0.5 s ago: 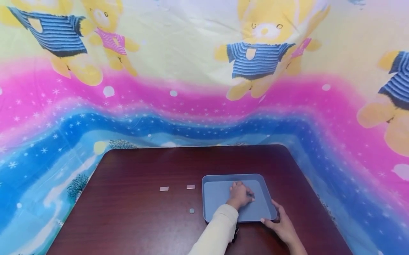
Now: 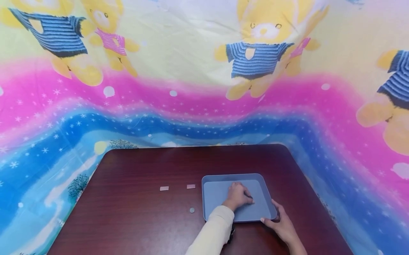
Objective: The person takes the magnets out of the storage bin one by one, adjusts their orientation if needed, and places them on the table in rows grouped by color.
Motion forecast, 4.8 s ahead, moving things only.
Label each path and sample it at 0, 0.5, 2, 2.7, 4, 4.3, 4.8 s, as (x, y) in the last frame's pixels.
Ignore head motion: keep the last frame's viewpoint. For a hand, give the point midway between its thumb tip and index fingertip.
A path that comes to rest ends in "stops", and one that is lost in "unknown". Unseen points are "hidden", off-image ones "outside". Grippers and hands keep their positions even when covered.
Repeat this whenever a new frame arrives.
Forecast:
small round blue-gray magnet: (252, 200) (247, 195) (223, 200) (193, 203) (162, 212) stops
left hand: (255, 201) (251, 198) (227, 202) (196, 204) (164, 212) stops

